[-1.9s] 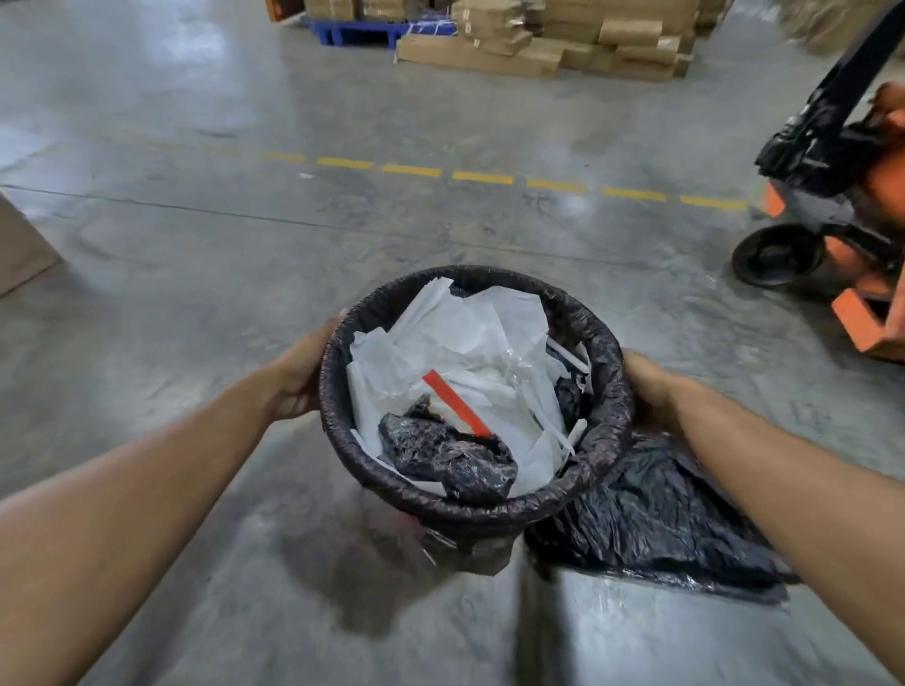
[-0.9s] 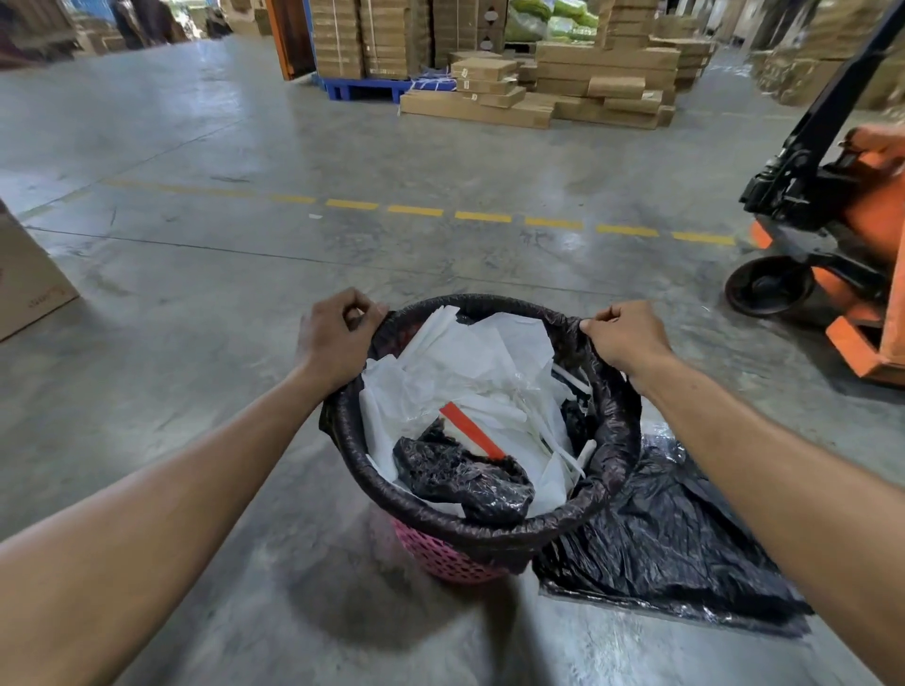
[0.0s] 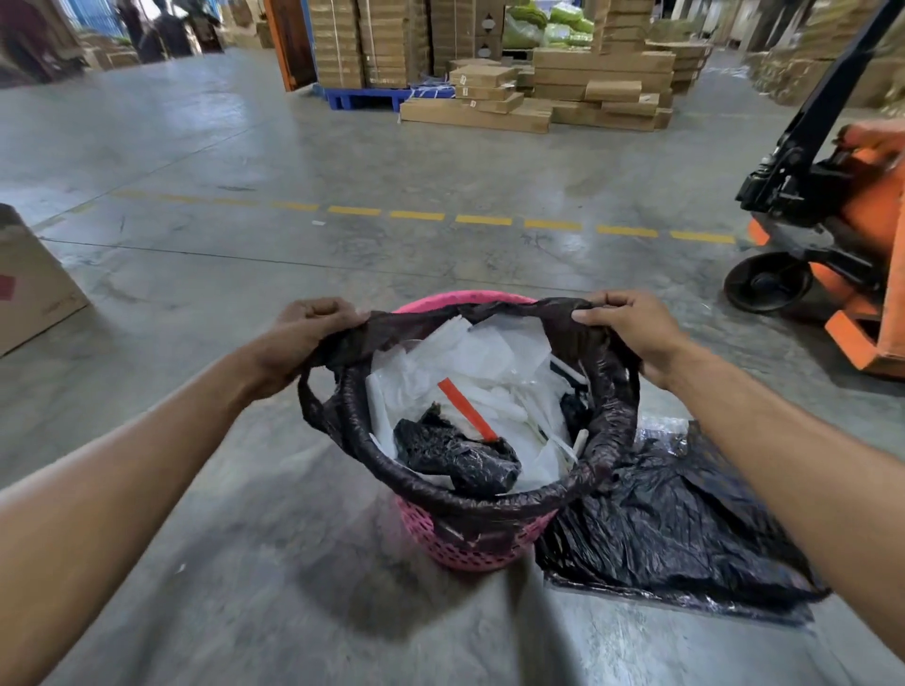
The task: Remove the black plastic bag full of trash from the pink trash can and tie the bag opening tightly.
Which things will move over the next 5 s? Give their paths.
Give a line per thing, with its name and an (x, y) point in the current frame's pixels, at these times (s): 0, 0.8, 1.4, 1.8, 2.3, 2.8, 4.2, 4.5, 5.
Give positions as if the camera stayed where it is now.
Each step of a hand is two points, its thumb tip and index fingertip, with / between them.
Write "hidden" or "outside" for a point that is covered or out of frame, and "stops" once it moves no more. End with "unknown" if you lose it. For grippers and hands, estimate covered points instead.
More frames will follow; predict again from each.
left hand: (373, 318)/(360, 333) (310, 269)/(313, 282) (471, 266)/(476, 269) (406, 272)/(422, 255) (499, 291)/(512, 333) (454, 280)/(493, 322) (437, 362)/(413, 352) (404, 403)/(387, 388) (449, 322)/(458, 352)
right hand: (572, 321)/(580, 314) (680, 281)/(689, 294) (432, 414)/(443, 410) (516, 280)/(520, 303) (480, 247)/(471, 243) (513, 297)/(520, 298) (535, 356)/(550, 352) (550, 387)/(550, 386) (537, 332)/(530, 328)

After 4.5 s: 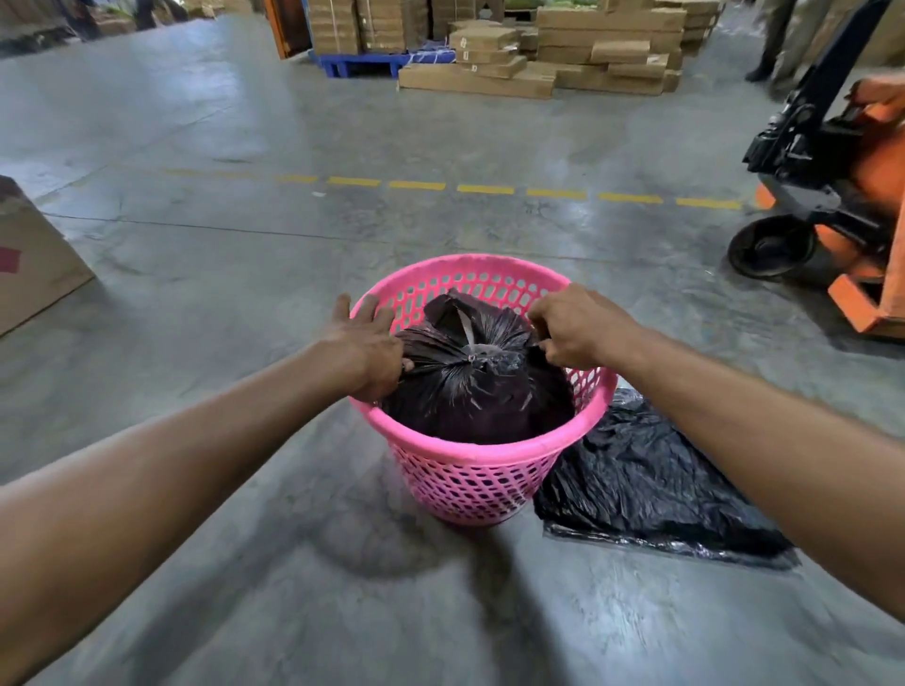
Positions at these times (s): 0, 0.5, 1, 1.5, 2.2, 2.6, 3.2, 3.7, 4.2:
black plastic bag full of trash: (475, 379) (473, 379) (474, 375) (475, 383) (480, 378) (477, 374) (473, 373) (487, 371) (515, 291)
pink perforated trash can: (481, 396) (481, 396) (481, 396) (481, 396) (481, 396) (481, 396) (481, 396) (473, 395) (483, 431)
left hand: (406, 360)/(390, 348) (450, 279)/(459, 308) (470, 298)/(479, 323) (460, 293)/(477, 307) (453, 334)/(476, 334) (461, 319)/(462, 338) (460, 317)/(467, 297) (457, 357)/(459, 347) (483, 154)/(474, 151)
right hand: (549, 343)/(549, 341) (536, 287)/(529, 283) (497, 305)/(483, 276) (483, 351)/(479, 349) (510, 324)/(499, 299) (493, 316)/(491, 306) (538, 326)/(535, 297) (600, 319)/(599, 320) (604, 302)/(602, 299)

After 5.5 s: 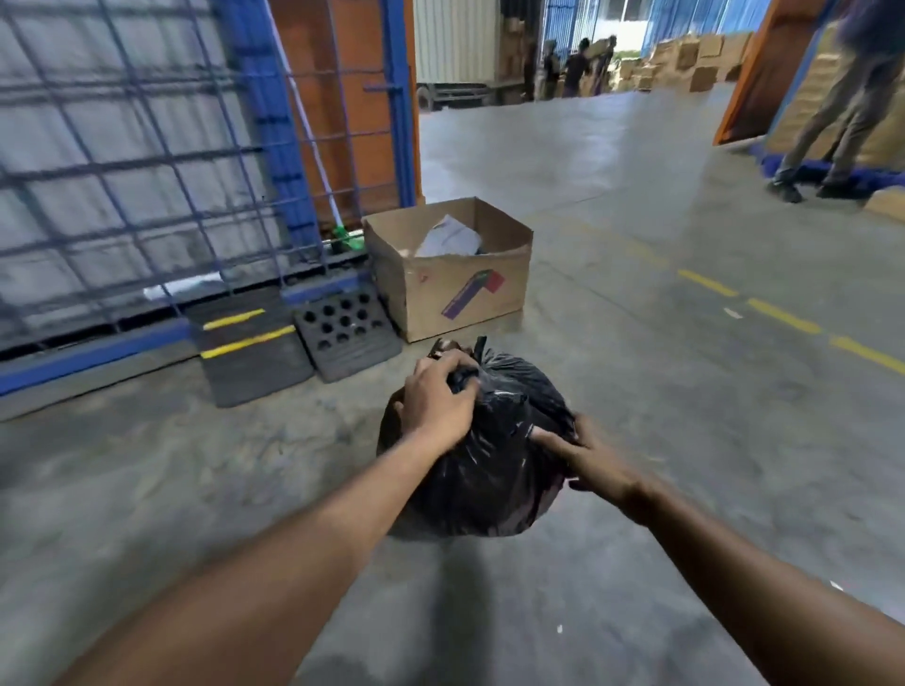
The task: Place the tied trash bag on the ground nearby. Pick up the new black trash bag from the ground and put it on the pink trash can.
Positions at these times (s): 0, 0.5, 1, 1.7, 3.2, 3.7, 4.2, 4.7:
black plastic bag full of trash: (478, 441) (378, 354) (374, 350) (384, 363) hidden hidden hidden hidden
left hand: (474, 375)/(481, 369) (375, 307)/(371, 306) (355, 318)/(349, 325) (584, 354)/(591, 333) outside outside outside outside
right hand: (525, 428)/(539, 410) (407, 336)/(430, 322) (389, 364)/(406, 345) (636, 363)/(635, 367) outside unknown

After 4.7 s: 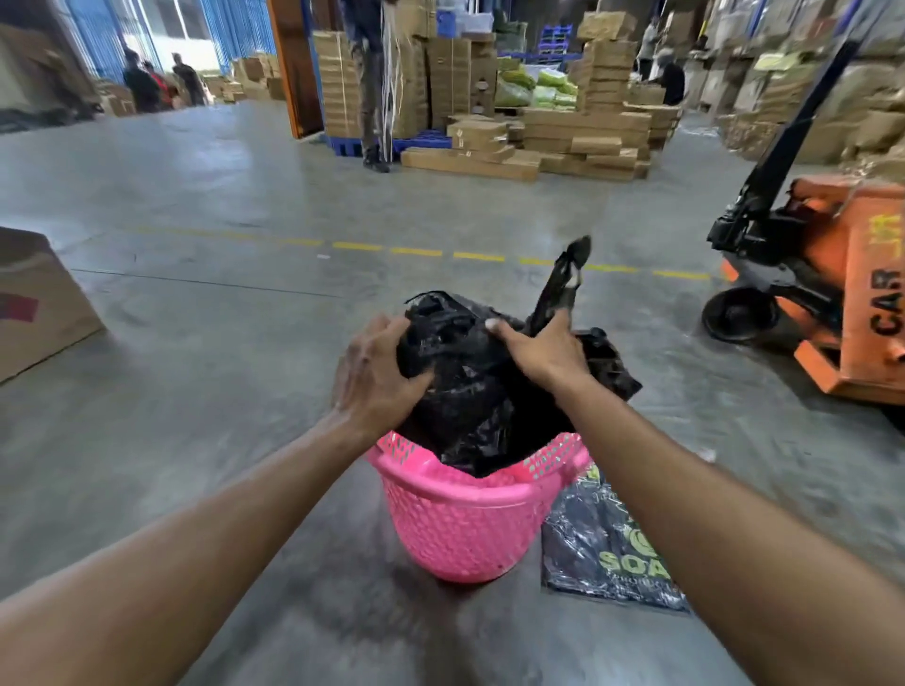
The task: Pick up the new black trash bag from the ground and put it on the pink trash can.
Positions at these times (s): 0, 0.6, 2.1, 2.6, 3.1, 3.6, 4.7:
pink perforated trash can: (470, 492) (470, 492) (470, 492) (470, 492) (470, 492) (470, 492) (467, 461)
empty black trash bag: (488, 379) (470, 400) (465, 404) (470, 406) (471, 399) (472, 402) (476, 415)
left hand: (433, 365)/(425, 341) (399, 362)/(392, 344) (411, 345)/(382, 334) (350, 356)/(339, 349) (353, 384)/(391, 386) (349, 442)/(340, 360) (383, 334)/(403, 336)
right hand: (487, 319)/(553, 318) (538, 340)/(562, 347) (527, 378)/(510, 351) (575, 364)/(560, 376) (592, 386)/(589, 357) (601, 460)/(592, 366) (552, 336)/(553, 340)

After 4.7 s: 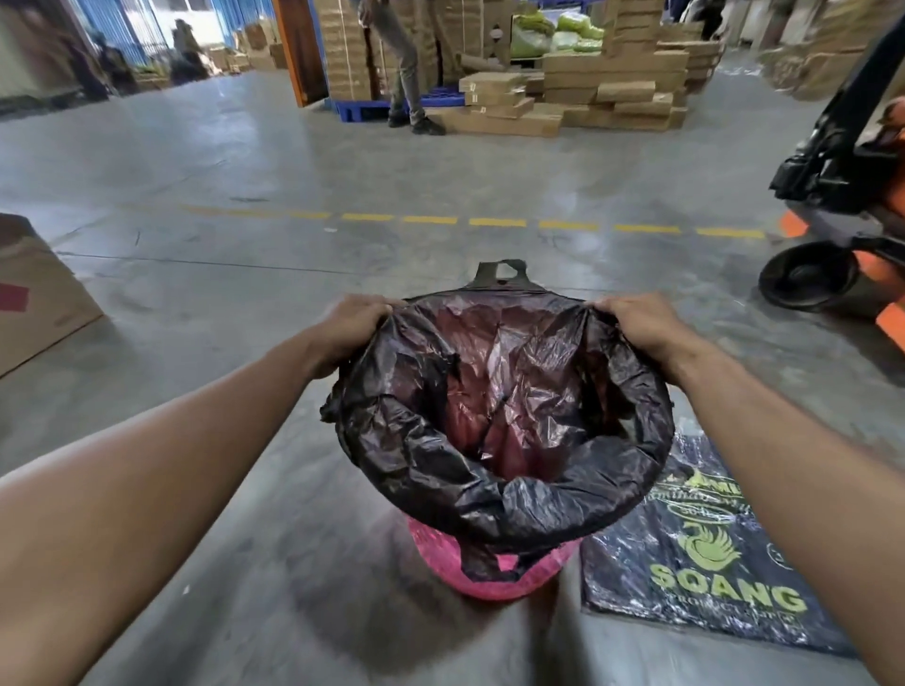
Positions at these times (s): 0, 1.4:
pink perforated trash can: (495, 488) (498, 540)
left hand: (387, 315)/(411, 317) (381, 385)/(391, 376)
right hand: (595, 311)/(594, 315) (621, 409)/(588, 429)

